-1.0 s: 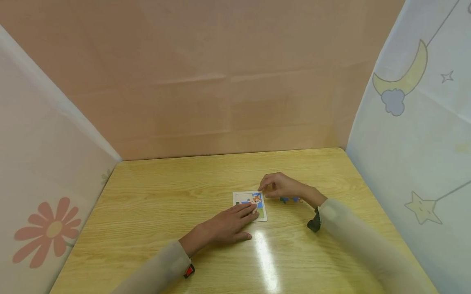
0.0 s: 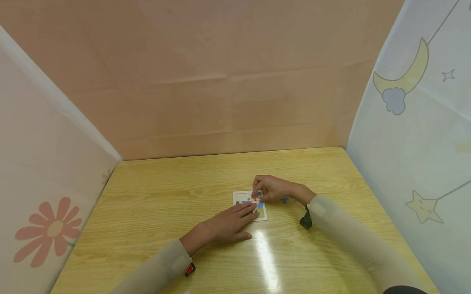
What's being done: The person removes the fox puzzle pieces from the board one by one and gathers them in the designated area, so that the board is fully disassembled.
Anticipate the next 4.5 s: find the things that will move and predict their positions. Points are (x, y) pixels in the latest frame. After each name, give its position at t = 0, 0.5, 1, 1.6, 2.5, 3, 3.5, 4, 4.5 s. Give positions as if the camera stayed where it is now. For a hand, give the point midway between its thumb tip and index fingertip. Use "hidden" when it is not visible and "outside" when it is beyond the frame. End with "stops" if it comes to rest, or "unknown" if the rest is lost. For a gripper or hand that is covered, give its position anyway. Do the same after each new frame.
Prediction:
fox head puzzle piece: (257, 197) (257, 197) (257, 197) (257, 197) (257, 198) (257, 197) (259, 195) (267, 194) (278, 194)
right hand: (260, 202) (260, 202) (260, 202) (260, 202) (260, 200) (260, 199) (263, 197) (271, 195) (281, 195)

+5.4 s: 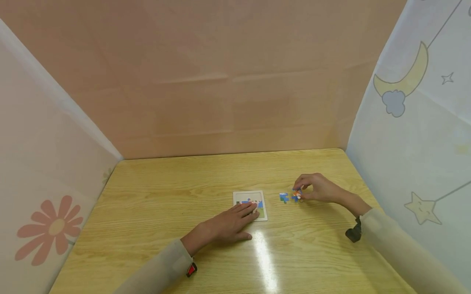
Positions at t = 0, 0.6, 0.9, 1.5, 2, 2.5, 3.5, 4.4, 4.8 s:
fox head puzzle piece: (297, 194) (308, 197) (312, 198) stops
right hand: (302, 196) (314, 197) (317, 199) (319, 199) (319, 201) (314, 197) (285, 193) (257, 199) (250, 203)

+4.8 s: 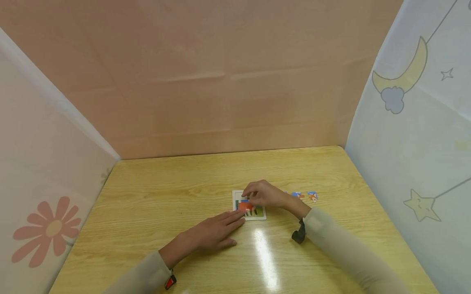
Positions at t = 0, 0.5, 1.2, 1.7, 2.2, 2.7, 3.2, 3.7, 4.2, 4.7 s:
green and orange fox tail puzzle piece: (240, 204) (240, 204) (240, 205) (240, 205) (240, 204) (241, 205) (241, 204) (245, 203) (253, 202) (265, 200)
right hand: (249, 202) (246, 206) (245, 207) (245, 207) (245, 207) (245, 207) (245, 206) (249, 204) (259, 203) (269, 202)

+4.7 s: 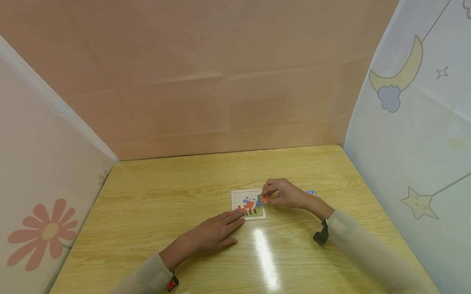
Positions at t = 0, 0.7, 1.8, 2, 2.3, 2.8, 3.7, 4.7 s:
green and orange fox tail puzzle piece: (263, 199) (279, 203) (287, 208) stops
right hand: (268, 202) (284, 205) (293, 212) (293, 211) (293, 211) (285, 207) (260, 203) (252, 203)

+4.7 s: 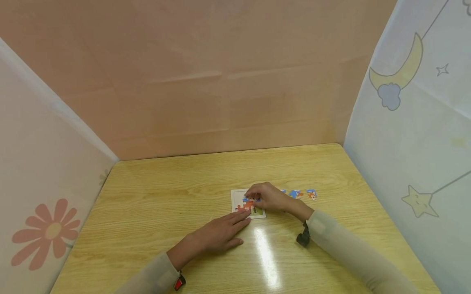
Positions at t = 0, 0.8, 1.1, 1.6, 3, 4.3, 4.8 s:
orange fox body puzzle piece: (248, 203) (248, 203) (248, 203) (247, 202) (249, 201) (272, 201) (286, 203)
right hand: (252, 202) (251, 203) (251, 204) (251, 202) (253, 201) (276, 202) (290, 202)

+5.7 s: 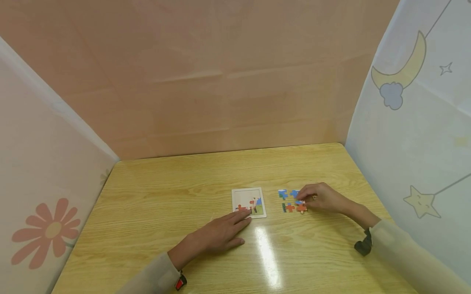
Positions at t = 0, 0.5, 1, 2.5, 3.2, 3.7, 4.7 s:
right hand: (305, 205) (306, 207) (306, 206) (270, 198) (262, 201) (259, 203) (260, 204)

